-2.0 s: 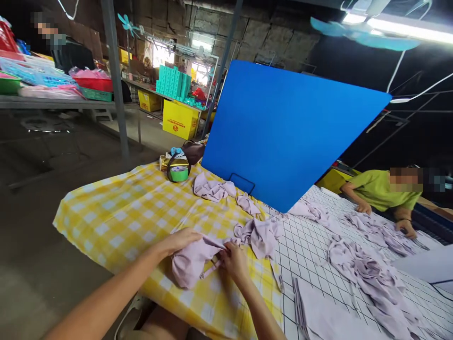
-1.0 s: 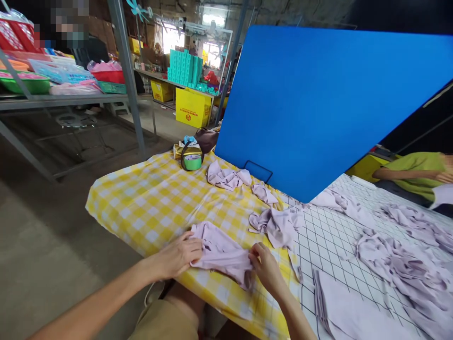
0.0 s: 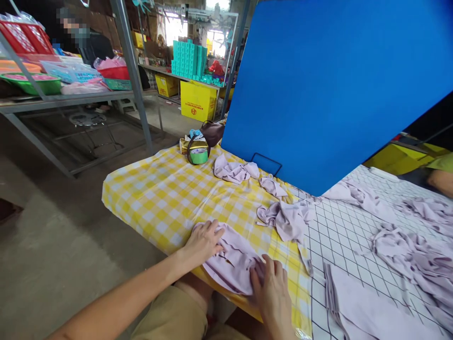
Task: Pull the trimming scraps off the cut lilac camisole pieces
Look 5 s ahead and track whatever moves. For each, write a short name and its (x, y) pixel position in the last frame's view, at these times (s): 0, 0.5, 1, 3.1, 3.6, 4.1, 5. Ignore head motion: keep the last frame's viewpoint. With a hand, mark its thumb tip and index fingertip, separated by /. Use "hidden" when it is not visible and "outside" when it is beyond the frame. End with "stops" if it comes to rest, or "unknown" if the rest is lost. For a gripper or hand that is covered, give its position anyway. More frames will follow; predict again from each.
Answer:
lilac camisole: (232, 261) (245, 259) (264, 256) outside (355, 321) (265, 280) (304, 310)
left hand: (217, 244)/(221, 233) (247, 237)/(253, 245) (239, 214)/(240, 216) (274, 266)/(253, 253) (268, 232)/(239, 225) (307, 250)/(288, 255) (267, 307)/(265, 298)
right hand: (253, 268)/(257, 261) (250, 257)/(249, 253) (278, 244)/(275, 248) outside outside (302, 253)/(292, 223) (370, 297)/(375, 321)

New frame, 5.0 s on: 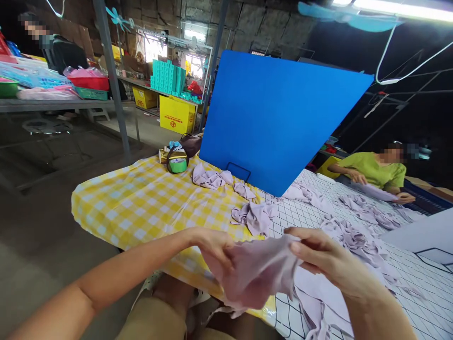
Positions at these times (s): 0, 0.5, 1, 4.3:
lilac camisole: (258, 270) (278, 268) (236, 275) (221, 249)
left hand: (236, 280)/(235, 275) (211, 224)/(206, 230) (200, 229)/(193, 233) (241, 285)/(248, 260)

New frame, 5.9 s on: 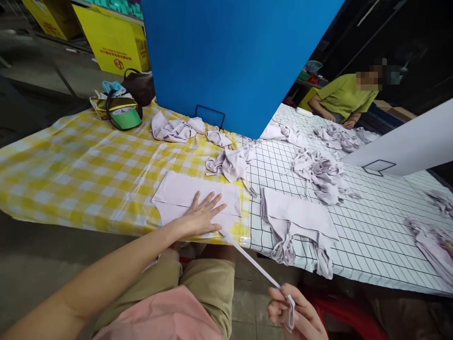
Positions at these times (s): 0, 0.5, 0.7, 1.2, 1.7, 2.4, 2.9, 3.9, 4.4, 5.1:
left hand: (220, 226)/(226, 205) (251, 259)/(260, 248) (246, 246)/(251, 242) (235, 234)/(234, 241) (222, 234)/(222, 241) (213, 209)/(214, 211) (217, 206)/(217, 206) (215, 203)/(213, 207) (214, 210)/(214, 210) (207, 217)/(214, 209)

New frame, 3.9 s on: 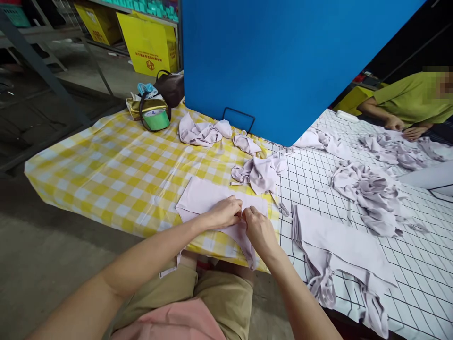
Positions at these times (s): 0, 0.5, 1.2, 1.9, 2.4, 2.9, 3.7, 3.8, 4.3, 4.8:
left hand: (240, 218)/(237, 221) (238, 225)/(238, 224) (230, 233)/(239, 225) (192, 224)/(203, 210) (193, 225)/(204, 209) (193, 226)/(204, 210) (227, 231)/(219, 242) (226, 231)/(218, 243) (208, 222)/(206, 221) (205, 209)/(206, 210)
right hand: (251, 218)/(243, 219) (251, 244)/(253, 245) (255, 281)/(257, 275) (172, 269)/(170, 276) unknown

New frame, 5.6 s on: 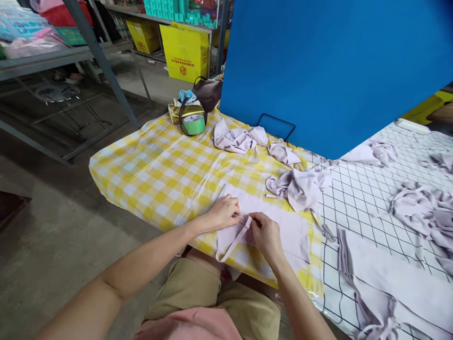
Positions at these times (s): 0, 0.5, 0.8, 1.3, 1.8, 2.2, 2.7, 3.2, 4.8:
lilac camisole: (263, 222) (263, 222) (263, 223) (263, 224) (265, 226) (264, 228) (259, 225) (308, 222) (253, 242)
left hand: (239, 218)/(237, 222) (240, 218)/(237, 222) (240, 218)/(238, 223) (238, 218)/(236, 223) (236, 225)/(241, 221) (226, 213)/(235, 210) (228, 192)/(224, 191) (240, 179)/(237, 172) (193, 235)/(210, 235)
right hand: (254, 221)/(245, 218) (254, 220)/(244, 217) (253, 220)/(243, 217) (248, 218)/(240, 217) (247, 242)/(249, 225) (224, 296)/(229, 268) (299, 220)/(305, 227) (377, 243)/(363, 231) (302, 285)/(292, 274)

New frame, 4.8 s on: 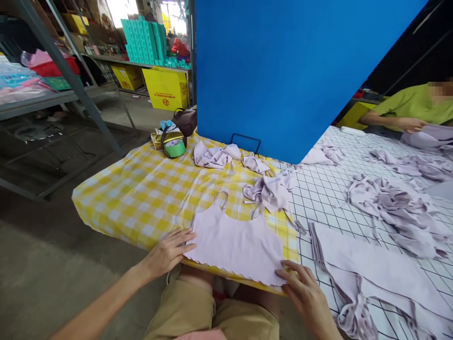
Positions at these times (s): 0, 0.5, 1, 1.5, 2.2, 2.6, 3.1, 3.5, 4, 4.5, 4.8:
lilac camisole: (236, 246) (294, 272) (411, 319) (371, 269) (365, 264) (375, 269) stops
lilac camisole: (271, 191) (271, 191) (271, 191) (271, 191) (271, 191) (273, 191) (274, 183) (263, 223) (241, 226) (248, 235) (255, 244)
left hand: (179, 249)/(197, 247) (226, 230)/(232, 234) (336, 248)/(321, 253) (317, 225)/(314, 233) (337, 256)/(332, 232) (275, 202)/(277, 190) (264, 168)/(259, 180) (253, 158)/(239, 176) (233, 218)/(236, 206) (226, 205)/(225, 206) (231, 196)/(221, 200)
right hand: (285, 280)/(275, 271) (404, 304)/(392, 298) outside (423, 267)/(423, 277) (429, 267)/(420, 273) (324, 212)/(316, 205) (299, 175)/(291, 178) (313, 165)/(303, 166) (255, 246)/(245, 236) (269, 259)/(274, 272) (291, 260)/(299, 278)

